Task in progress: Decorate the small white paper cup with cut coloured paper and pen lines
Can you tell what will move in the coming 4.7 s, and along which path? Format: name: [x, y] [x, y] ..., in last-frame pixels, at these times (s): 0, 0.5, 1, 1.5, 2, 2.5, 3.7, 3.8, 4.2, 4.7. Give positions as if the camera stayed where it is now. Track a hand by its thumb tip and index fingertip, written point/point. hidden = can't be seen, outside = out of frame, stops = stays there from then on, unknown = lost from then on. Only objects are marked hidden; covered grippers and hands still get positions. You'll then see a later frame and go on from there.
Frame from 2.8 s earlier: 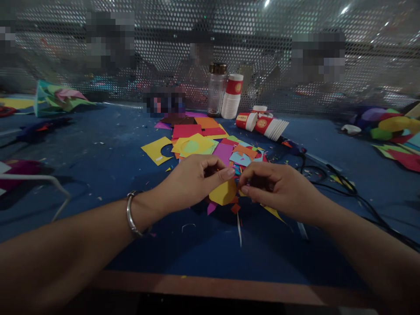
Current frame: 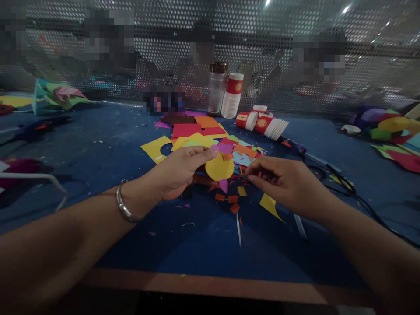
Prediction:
small white paper cup base covered with a yellow circle: [219, 165] [216, 159] [215, 157] [217, 160] [226, 172] [226, 173] [228, 175] [228, 175] [230, 181] [230, 184]
small orange paper scrap: [227, 157] [223, 149] [221, 146] [224, 150] [234, 161] [234, 162] [237, 163] [237, 163] hidden hidden
small orange paper scrap: [233, 199] [233, 199] [233, 199] [241, 178] [239, 176] [239, 176] [241, 174] [241, 174] [244, 183] [244, 190]
left hand: [224, 149]/[225, 162] [216, 142]/[221, 152] [213, 141]/[218, 149] [219, 142]/[220, 154] [230, 156]/[225, 166] [230, 157]/[225, 165] [237, 159]/[228, 167] [238, 158]/[229, 167] [237, 162]/[233, 172] [238, 166]/[234, 178]
right hand: [249, 179]/[248, 182] [241, 192]/[240, 193] [237, 199]/[236, 202] [244, 180]/[247, 184] [244, 177]/[245, 181] [243, 180]/[244, 180] [242, 179]/[246, 172] [242, 180]/[246, 172] [239, 173]/[243, 167] [241, 171]/[248, 177]

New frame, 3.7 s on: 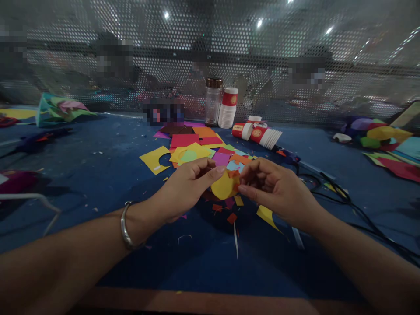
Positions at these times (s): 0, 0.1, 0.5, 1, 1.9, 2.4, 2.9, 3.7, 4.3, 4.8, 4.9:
small white paper cup base covered with a yellow circle: [224, 185] [224, 184] [226, 190] [226, 193] [224, 184] [225, 185] [224, 182] [222, 182] [227, 193] [224, 182] [223, 179]
small orange paper scrap: [236, 184] [236, 184] [239, 193] [240, 199] hidden hidden hidden hidden hidden hidden hidden
left hand: [232, 169]/[224, 176] [233, 169]/[225, 176] [232, 172]/[229, 182] [233, 176]/[229, 187] [234, 168]/[223, 178] [235, 168]/[226, 178] [233, 166]/[223, 176] [231, 166]/[222, 176] [239, 176]/[231, 190] [229, 167]/[224, 178] [227, 165]/[221, 173]
right hand: [237, 189]/[242, 182] [237, 190]/[241, 182] [235, 183]/[239, 176] [236, 181]/[243, 186] [231, 187]/[237, 187] [230, 189]/[237, 189] [230, 188]/[235, 185] [234, 182]/[241, 190] [236, 181]/[238, 188] [244, 169]/[248, 178] [246, 166]/[253, 178]

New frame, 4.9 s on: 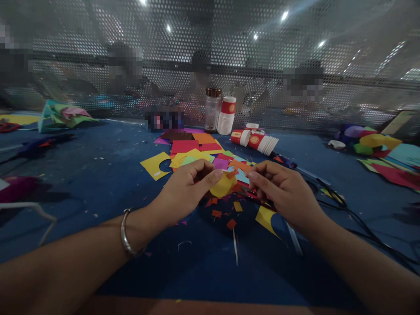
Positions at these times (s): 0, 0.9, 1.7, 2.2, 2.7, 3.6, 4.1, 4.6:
small white paper cup base covered with a yellow circle: [222, 185] [237, 180] [239, 182] [229, 176] [224, 167] [223, 170] [223, 171] [231, 171]
blue hot glue gun: [287, 163] [287, 163] [287, 163] [287, 163] [287, 163] [290, 164] [299, 155] [312, 143]
left hand: [226, 172]/[220, 179] [223, 191]/[230, 194] [236, 191]/[231, 183] [227, 179]/[224, 179] [219, 169]/[217, 174] [220, 173]/[218, 174] [218, 176]/[216, 173] [222, 181]/[220, 185]
right hand: [244, 172]/[251, 184] [248, 165]/[253, 178] [241, 178]/[250, 165] [248, 169]/[254, 170] [282, 158]/[291, 161] [274, 161]/[291, 161] unknown

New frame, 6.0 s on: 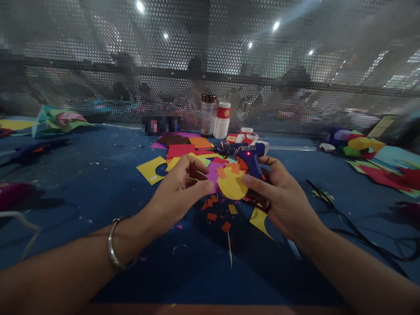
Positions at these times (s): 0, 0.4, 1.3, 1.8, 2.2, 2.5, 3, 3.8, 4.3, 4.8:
small white paper cup base covered with a yellow circle: [232, 183] [230, 186] [209, 165] [210, 165] [210, 165] [208, 162] [207, 160] stops
blue hot glue gun: [248, 157] [246, 157] [272, 155] [277, 154] [264, 159] [262, 165] [259, 169] stops
left hand: [213, 181]/[205, 173] [222, 185]/[209, 175] [207, 174]/[200, 168] [209, 176]/[201, 168] [208, 175]/[201, 167] [204, 173]/[196, 165] [206, 172]/[194, 164] [206, 170]/[193, 164] [206, 170]/[192, 164] [210, 171]/[197, 164]
right hand: [237, 176]/[256, 161] [238, 176]/[255, 161] [274, 151]/[283, 170] [274, 157]/[286, 175] [268, 164]/[277, 184] [249, 179]/[265, 194] [245, 183]/[265, 205] [245, 183]/[270, 203] [246, 184]/[273, 203] [247, 184]/[262, 201]

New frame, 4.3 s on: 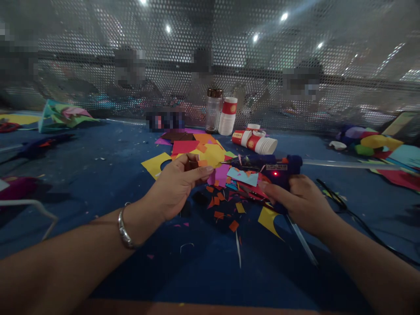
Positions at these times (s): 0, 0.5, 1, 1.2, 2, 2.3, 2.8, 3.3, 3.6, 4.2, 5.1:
small white paper cup base covered with a yellow circle: [213, 156] [213, 156] [217, 160] [217, 161] [218, 162] [218, 162] [216, 159] [219, 160] stops
blue hot glue gun: [270, 169] [271, 168] [277, 166] [276, 166] [275, 166] [275, 166] [275, 164] [317, 151] [299, 159] [295, 161] [284, 166]
left hand: [214, 167]/[199, 161] [218, 169]/[205, 161] [218, 170]/[207, 161] [219, 171]/[210, 162] [220, 173]/[213, 164] [221, 173]/[214, 163] [217, 170]/[208, 161] [213, 169]/[209, 162] [215, 169]/[209, 161] [215, 168]/[212, 164] [218, 173]/[211, 162]
right hand: [256, 182]/[284, 204] [257, 183]/[273, 201] [261, 180]/[279, 200] [261, 180]/[281, 201] [263, 179]/[286, 201] [263, 180]/[285, 202] [262, 178]/[283, 199] [299, 155]/[304, 158] [286, 157]/[291, 162] unknown

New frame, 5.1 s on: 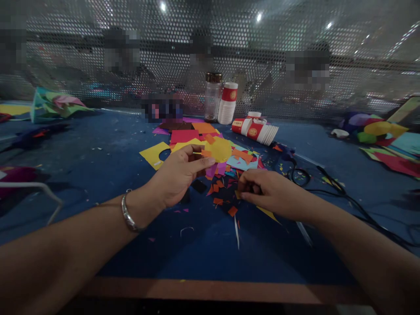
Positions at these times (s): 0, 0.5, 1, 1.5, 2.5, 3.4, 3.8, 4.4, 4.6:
small white paper cup base covered with a yellow circle: [220, 150] [219, 150] [220, 151] [222, 152] [232, 170] [233, 170] [215, 147] [210, 144] [211, 145]
small yellow paper scrap: [238, 194] [240, 194] [243, 181] [244, 180] [243, 164] [245, 161] [223, 140] [217, 136] [217, 137]
left hand: [218, 160]/[210, 150] [218, 160]/[210, 150] [215, 160]/[208, 149] [217, 163]/[209, 151] [232, 184]/[223, 174] [231, 182]/[220, 171] [215, 159]/[203, 150] [213, 156]/[199, 147] [212, 156]/[200, 147]
right hand: [241, 195]/[241, 197] [242, 190]/[241, 194] [242, 181]/[245, 181] [241, 179]/[241, 180] [239, 166]/[250, 170] [244, 160]/[248, 160] [232, 191]/[231, 195] [227, 187]/[221, 186] [225, 187]/[221, 185]

